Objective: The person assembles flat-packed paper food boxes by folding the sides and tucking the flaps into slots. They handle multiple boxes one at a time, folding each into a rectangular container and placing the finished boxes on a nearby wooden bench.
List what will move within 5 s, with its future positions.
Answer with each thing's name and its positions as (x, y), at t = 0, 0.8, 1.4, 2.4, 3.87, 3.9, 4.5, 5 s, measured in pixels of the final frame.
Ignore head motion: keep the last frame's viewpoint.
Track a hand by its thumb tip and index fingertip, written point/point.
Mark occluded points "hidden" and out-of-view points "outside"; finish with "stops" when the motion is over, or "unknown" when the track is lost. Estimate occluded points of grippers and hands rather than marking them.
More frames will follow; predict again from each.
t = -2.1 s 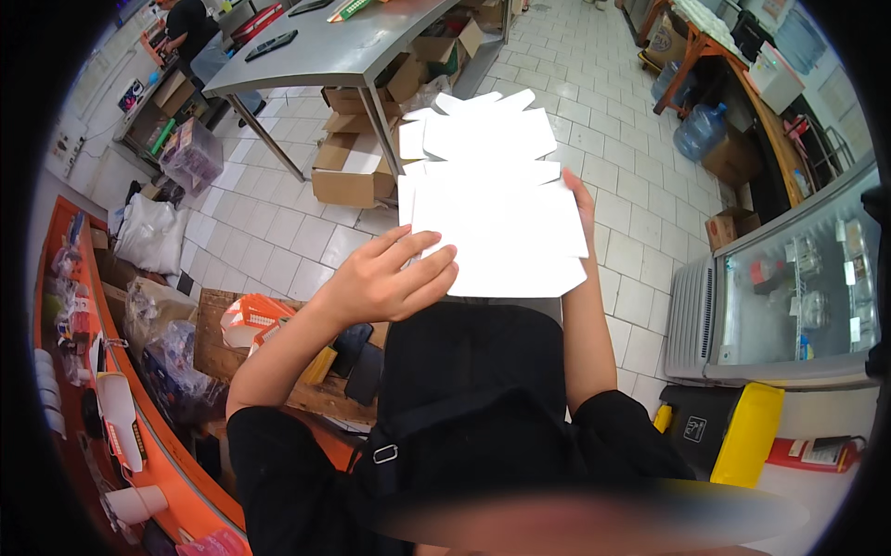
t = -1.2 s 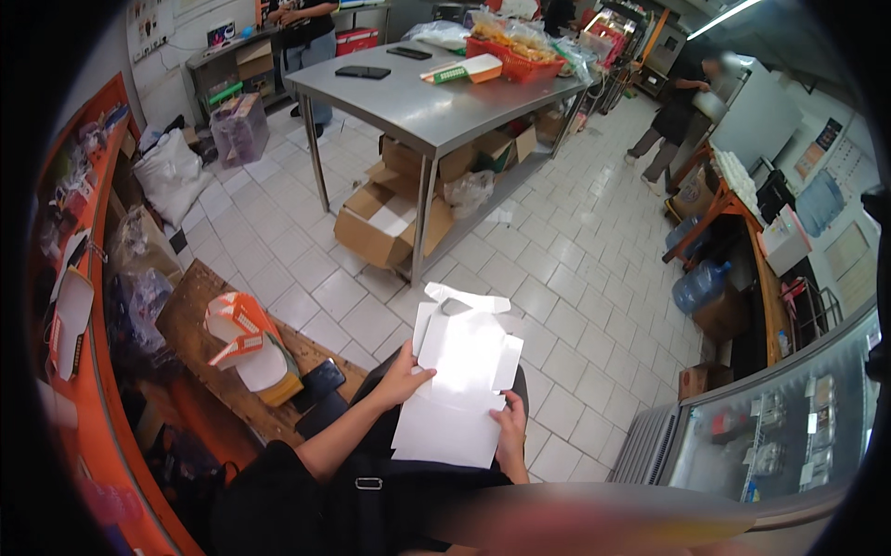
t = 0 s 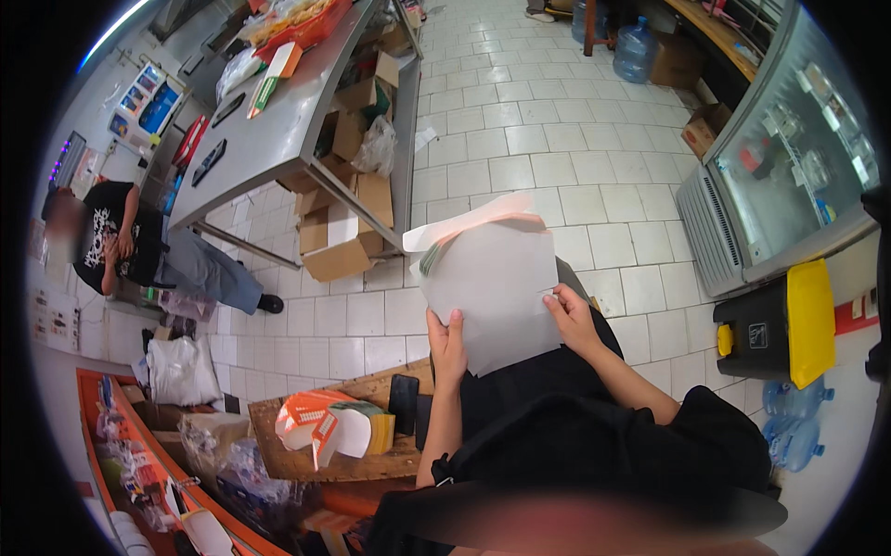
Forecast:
stack of flat white box blanks: (490, 285) (489, 303) (504, 335) (501, 317) (485, 308) stops
orange, yellow and green paper food box: hidden hidden hidden (510, 320) (501, 316) (499, 315) (494, 293) (500, 293)
left hand: (457, 312)/(445, 292) (458, 311)/(448, 307) (481, 346)/(469, 344) (553, 383)/(551, 363) (558, 364)/(557, 347) (560, 367)/(559, 349) (554, 341)/(541, 335) (549, 324)/(545, 326)
right hand: (545, 298)/(541, 291) (537, 313)/(536, 285) (542, 340)/(538, 323) (553, 308)/(551, 290) (551, 328)/(555, 340) (549, 332)/(555, 344) (551, 300)/(548, 304) (556, 319)/(553, 312)

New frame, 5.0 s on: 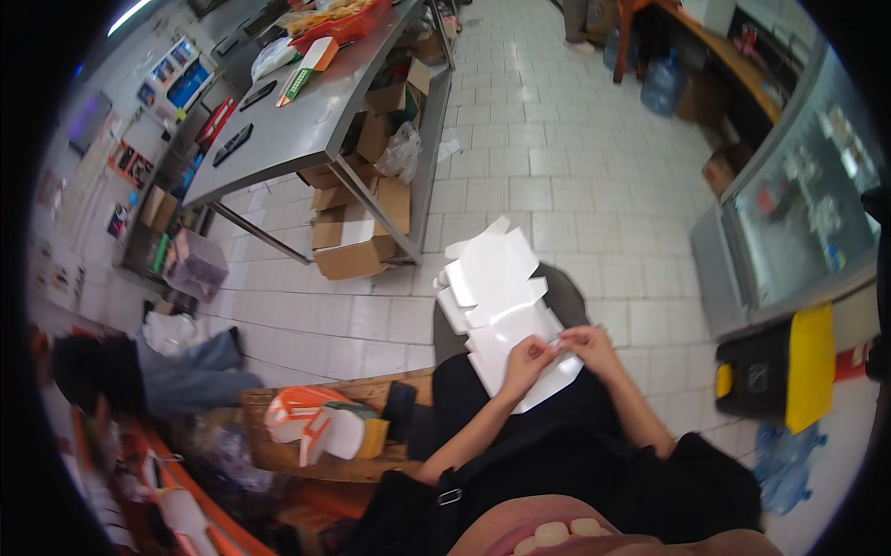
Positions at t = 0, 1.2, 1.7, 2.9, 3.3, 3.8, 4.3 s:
orange, yellow and green paper food box: (510, 311) (539, 253) (483, 252) (464, 306) (440, 265) (502, 268) (459, 321)
left hand: (555, 347)/(550, 350) (558, 322)/(554, 302) (508, 271)/(507, 263) (504, 294)/(491, 279) (498, 265)/(489, 261) (522, 332)/(505, 265) (441, 281)/(430, 276)
right hand: (562, 344)/(559, 336) (576, 307)/(570, 284) (541, 300)/(536, 293) (522, 292)/(515, 268) (516, 305)/(511, 262) (545, 277)/(526, 269) (516, 289)/(499, 277)

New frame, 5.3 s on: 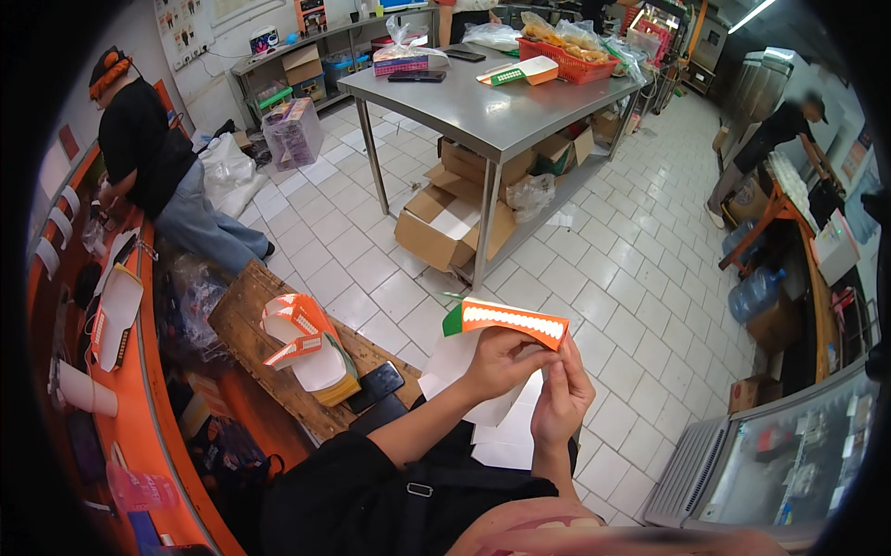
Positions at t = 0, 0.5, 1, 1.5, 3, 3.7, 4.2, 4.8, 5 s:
orange, yellow and green paper food box: (490, 347) (511, 341) (513, 317) (527, 368) (460, 365) (457, 352) (600, 356) (458, 285) (488, 285)
left hand: (551, 358)/(552, 337) (563, 362)/(565, 356) (525, 374)/(520, 372) (527, 425)/(519, 413) (543, 391)/(548, 370) (547, 398)/(553, 375) (573, 391)/(575, 384) (441, 365)/(441, 351) (452, 355)/(452, 344)
right hand: (556, 363)/(558, 337) (559, 360)/(576, 348) (553, 384)/(553, 358) (535, 413)/(526, 410) (559, 387)/(551, 390) (550, 393)/(559, 382) (695, 454)/(679, 463) (248, 466)/(240, 448) (316, 431)/(285, 400)

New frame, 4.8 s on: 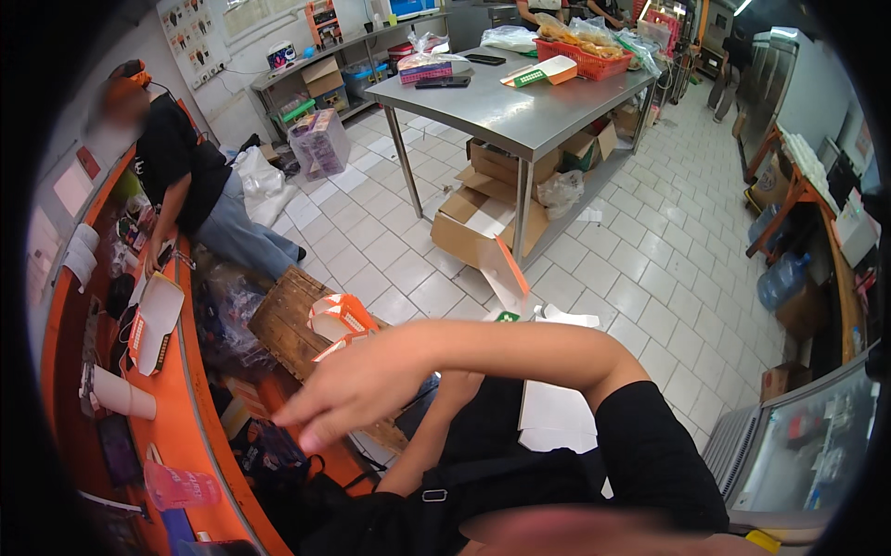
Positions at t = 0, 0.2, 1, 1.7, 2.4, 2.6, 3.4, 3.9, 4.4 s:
orange, yellow and green paper food box: (501, 278) (528, 278) (615, 360) (576, 371) (547, 384) (548, 383) (553, 371) stops
left hand: (487, 354)/(487, 341) (497, 345)/(497, 334) (597, 418)/(610, 414) (580, 426)/(593, 393) (567, 394)/(590, 389) (568, 397)/(587, 390) (570, 390)/(570, 386) (579, 368)/(577, 364) (580, 379)/(576, 369)
right hand: (317, 443)/(302, 431) (383, 408)/(348, 384) (660, 375)/(685, 359) (621, 367)/(612, 368) (590, 364)/(579, 375) (587, 365)/(578, 378) (592, 378)/(585, 379) (581, 379)/(575, 380) (578, 390)/(571, 392)

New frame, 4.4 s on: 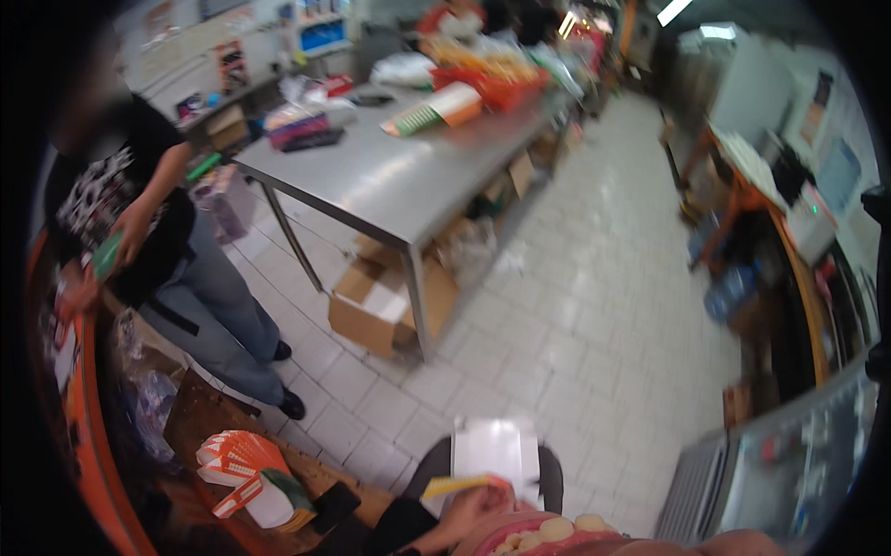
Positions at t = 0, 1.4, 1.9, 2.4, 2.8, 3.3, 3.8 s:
stack of flat white box blanks: (496, 459) (478, 504) (481, 502) (478, 523) stops
orange, yellow and green paper food box: (466, 489) (564, 543) (548, 520) (492, 538) outside outside outside
left hand: (506, 504)/(500, 491) (466, 496)/(447, 457) (459, 506)/(437, 478) (462, 542)/(461, 522) outside/(512, 546) outside outside
right hand: (509, 500)/(502, 502) (552, 539)/(540, 528) (546, 525)/(544, 511) (541, 524)/(534, 508) outside/(525, 547) outside outside

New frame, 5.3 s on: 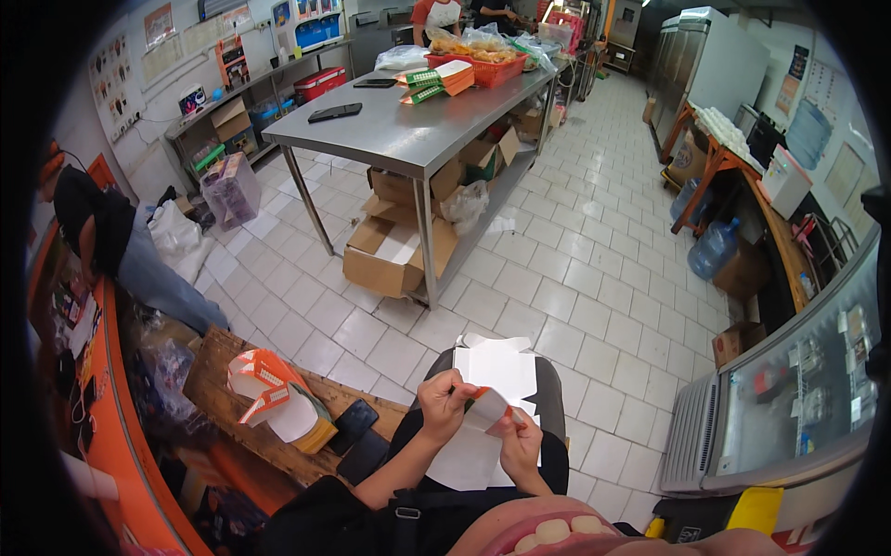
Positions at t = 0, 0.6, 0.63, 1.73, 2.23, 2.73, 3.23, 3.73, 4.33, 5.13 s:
orange, yellow and green paper food box: (473, 431) (477, 446) (476, 448) (316, 418) (287, 401) (280, 394) stops
left hand: (474, 387)/(466, 392) (473, 433)/(472, 411) (468, 431)/(469, 415) (259, 423)/(254, 414) (260, 404)/(256, 402) (270, 414)/(272, 410) (268, 416)/(265, 414) (294, 442)/(297, 439) (527, 482)/(537, 449) (518, 460)/(520, 435)
right hand: (501, 417)/(495, 406) (526, 447)/(510, 418) (517, 452)/(505, 425) (317, 405)/(308, 398) (319, 411)/(315, 397) (309, 406)/(305, 383) (306, 403)/(303, 379) (452, 409)/(450, 396) (535, 436)/(543, 424) (530, 430)/(532, 426)

